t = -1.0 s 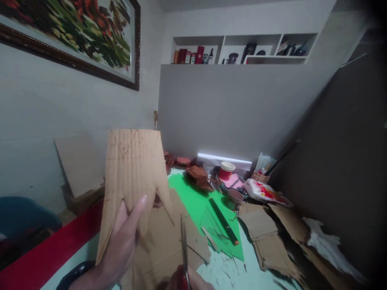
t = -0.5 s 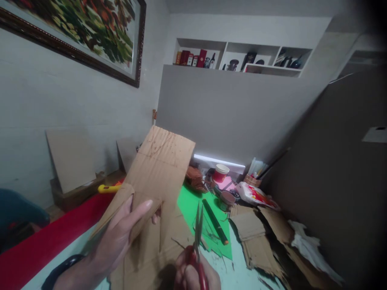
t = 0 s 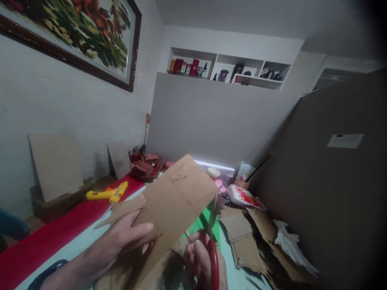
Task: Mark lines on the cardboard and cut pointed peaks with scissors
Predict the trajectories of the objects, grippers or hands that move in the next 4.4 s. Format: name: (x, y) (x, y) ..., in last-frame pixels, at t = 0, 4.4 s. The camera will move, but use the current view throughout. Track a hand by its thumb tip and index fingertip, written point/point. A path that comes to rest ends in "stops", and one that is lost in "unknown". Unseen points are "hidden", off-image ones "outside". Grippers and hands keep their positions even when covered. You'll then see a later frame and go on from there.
cardboard piece with pointed peaks: (171, 201) (160, 190)
red-handled scissors: (210, 232) (232, 238)
left hand: (156, 223)/(160, 222) (134, 197)/(143, 196)

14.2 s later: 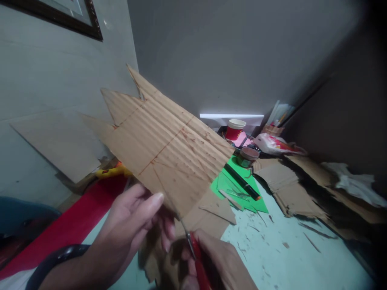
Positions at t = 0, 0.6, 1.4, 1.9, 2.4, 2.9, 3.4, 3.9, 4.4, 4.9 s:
cardboard piece with pointed peaks: (164, 147) (161, 145) (159, 150) (168, 155) (166, 152) (163, 148) (170, 153) (173, 154) (166, 151) (163, 155)
left hand: (171, 197)/(171, 204) (165, 193)/(164, 206) (158, 183)/(150, 198) (164, 188)/(159, 205) (163, 187)/(157, 210) (161, 183)/(157, 201) (165, 196)/(161, 218) (167, 197)/(162, 222) (163, 191)/(159, 215) (158, 184)/(154, 219)

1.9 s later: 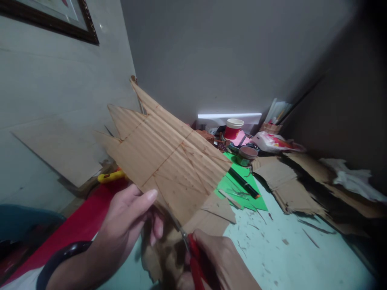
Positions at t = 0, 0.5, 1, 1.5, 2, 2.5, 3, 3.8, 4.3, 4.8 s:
cardboard piece with pointed peaks: (167, 159) (165, 156) (162, 152) (169, 157) (172, 158) (165, 155) (162, 160) (168, 166) (166, 159) (165, 157)
left hand: (164, 192)/(160, 208) (163, 191)/(158, 213) (161, 187)/(158, 204) (165, 200)/(162, 221) (167, 200)/(163, 224) (163, 194)/(161, 218) (158, 188)/(156, 222) (166, 192)/(162, 223) (163, 191)/(159, 217) (161, 192)/(158, 220)
right hand: (183, 274)/(191, 272) (174, 275)/(191, 268) (172, 267)/(193, 265) outside/(193, 275) (168, 284)/(192, 270) (174, 257)/(188, 264) (176, 272)/(200, 269) (186, 289)/(195, 277) (167, 274)/(195, 272) (173, 260)/(190, 268)

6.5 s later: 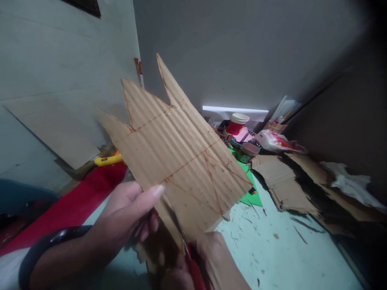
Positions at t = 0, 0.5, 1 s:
red-handled scissors: (188, 254) (187, 248) (189, 244)
right hand: (164, 268)/(163, 240) (162, 256)/(166, 269) (158, 257)/(162, 254)

